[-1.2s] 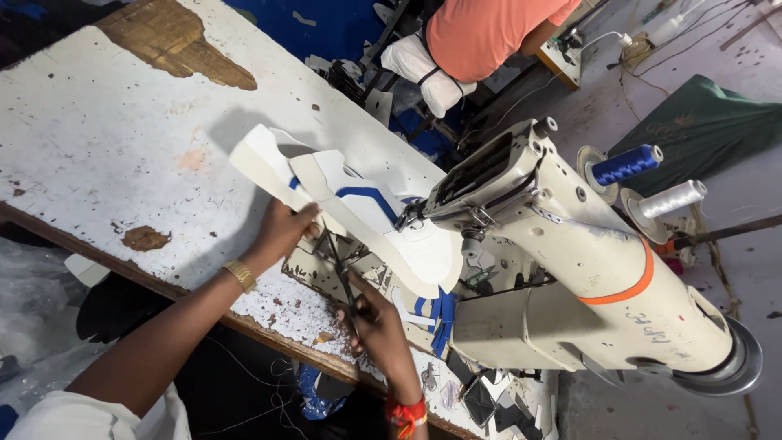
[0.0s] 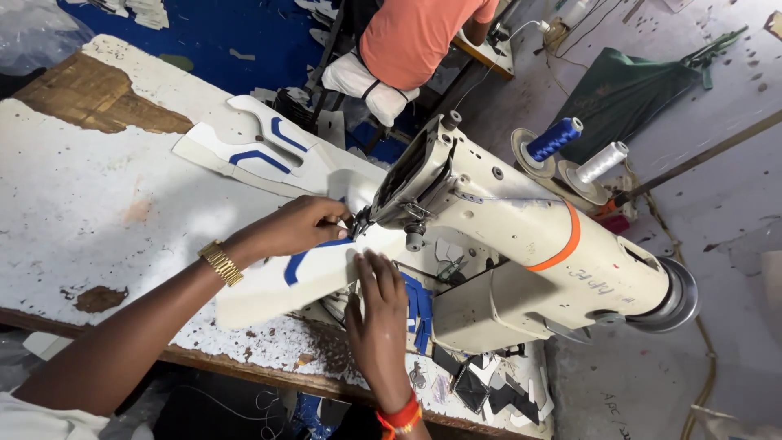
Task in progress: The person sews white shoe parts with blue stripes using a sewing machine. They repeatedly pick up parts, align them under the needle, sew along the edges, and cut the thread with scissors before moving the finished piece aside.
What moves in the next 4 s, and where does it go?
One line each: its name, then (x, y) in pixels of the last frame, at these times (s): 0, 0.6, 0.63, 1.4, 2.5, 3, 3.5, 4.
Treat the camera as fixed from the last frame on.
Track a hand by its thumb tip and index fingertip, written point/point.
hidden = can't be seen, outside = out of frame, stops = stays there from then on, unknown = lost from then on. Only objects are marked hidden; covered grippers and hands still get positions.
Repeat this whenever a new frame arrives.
white shoe upper with blue stripes: (320, 263) (345, 266) (345, 265) (344, 259) (351, 241) (345, 243) (342, 235) (340, 235)
left hand: (346, 237)/(345, 226) (337, 240)/(334, 230) (337, 239)/(334, 229) (334, 247)/(335, 223) (342, 213)/(348, 199) (343, 213)/(349, 206) (336, 242)/(327, 209) (338, 224)/(333, 204)
right hand: (356, 299)/(366, 257) (376, 268)/(358, 233) (377, 270)/(358, 233) (357, 280)/(353, 242) (356, 264)/(364, 219) (381, 266)/(368, 222) (375, 267)/(369, 227) (373, 262)/(370, 225)

